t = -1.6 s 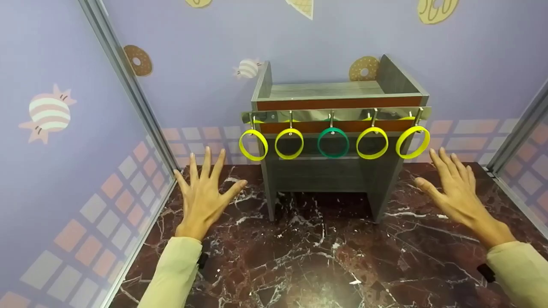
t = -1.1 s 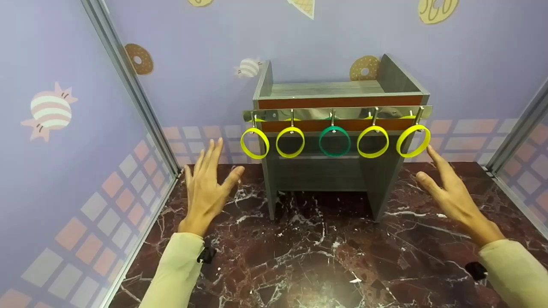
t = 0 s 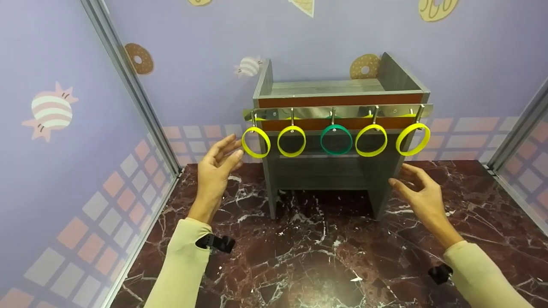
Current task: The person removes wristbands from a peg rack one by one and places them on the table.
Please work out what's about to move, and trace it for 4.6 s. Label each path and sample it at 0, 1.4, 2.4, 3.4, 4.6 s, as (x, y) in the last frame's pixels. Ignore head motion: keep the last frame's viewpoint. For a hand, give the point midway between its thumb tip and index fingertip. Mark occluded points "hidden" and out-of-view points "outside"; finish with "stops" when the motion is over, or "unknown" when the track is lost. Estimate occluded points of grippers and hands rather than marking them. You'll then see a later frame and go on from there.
yellow wristband: (256, 142) (251, 135) (242, 180) (254, 214) (258, 224)
left hand: (235, 141) (234, 135) (229, 180) (241, 211) (243, 217)

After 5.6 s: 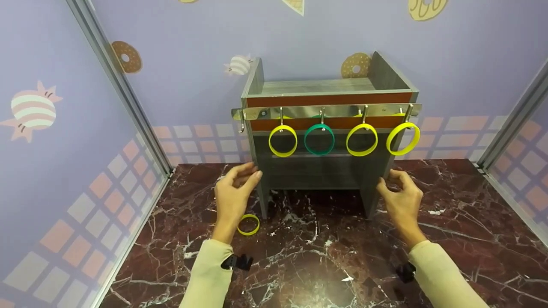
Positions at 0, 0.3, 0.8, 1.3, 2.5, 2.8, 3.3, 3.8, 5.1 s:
yellow wristband: (283, 141) (283, 141) (283, 141) (283, 142) (239, 158) (229, 175) (221, 197) (221, 214) (223, 226)
left hand: (254, 165) (260, 155) (268, 144) (269, 138) (222, 156) (213, 173) (207, 193) (208, 210) (211, 222)

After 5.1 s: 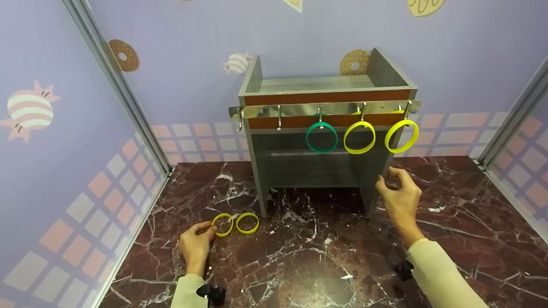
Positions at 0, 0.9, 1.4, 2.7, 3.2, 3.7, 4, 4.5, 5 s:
yellow wristband: (402, 136) (402, 136) (402, 136) (402, 136) (402, 136) (403, 137) (407, 137) (416, 130) (429, 132)
left hand: (210, 221) (229, 186) (252, 170) stops
right hand: (380, 170) (379, 170) (380, 171) (379, 171) (398, 153) (412, 136) (417, 133) (432, 123) (445, 125)

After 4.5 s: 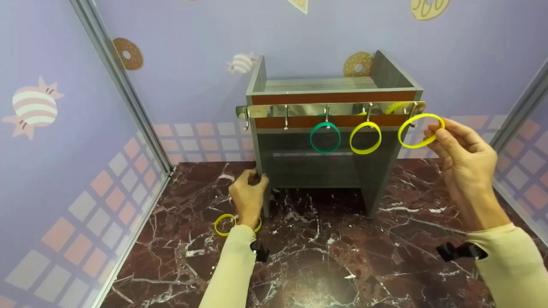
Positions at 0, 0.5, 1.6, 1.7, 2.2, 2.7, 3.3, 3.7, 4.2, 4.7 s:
yellow wristband: (421, 131) (434, 133) (410, 187) (407, 192) (395, 209) (388, 222) stops
right hand: (437, 124) (450, 126) (421, 181) (416, 186) (403, 201) (393, 212) (397, 216) (399, 202) (395, 180) (377, 161)

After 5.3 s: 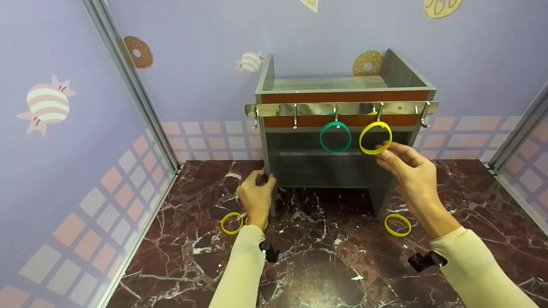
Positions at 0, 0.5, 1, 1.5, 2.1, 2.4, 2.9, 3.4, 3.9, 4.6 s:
yellow wristband: (376, 138) (376, 138) (380, 133) (390, 130) (404, 138) (407, 149) (422, 161) (433, 174) (433, 192) (427, 214)
right hand: (379, 146) (383, 140) (389, 134) (401, 132) (414, 141) (418, 150) (431, 164) (442, 177) (441, 193) (435, 211)

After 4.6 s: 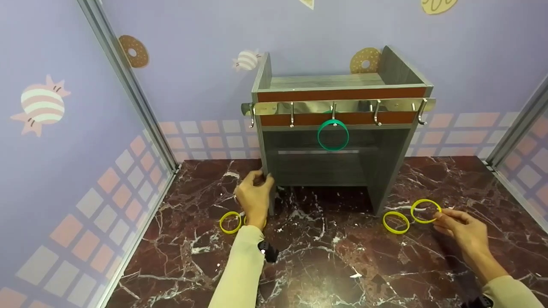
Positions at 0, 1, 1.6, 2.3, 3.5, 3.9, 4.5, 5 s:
yellow wristband: (426, 211) (421, 222) (421, 222) (421, 222) (421, 222) (421, 222) (421, 222) hidden
right hand: (433, 208) (430, 220) (426, 210) (413, 191) (371, 163) (357, 155) (345, 145) (341, 138)

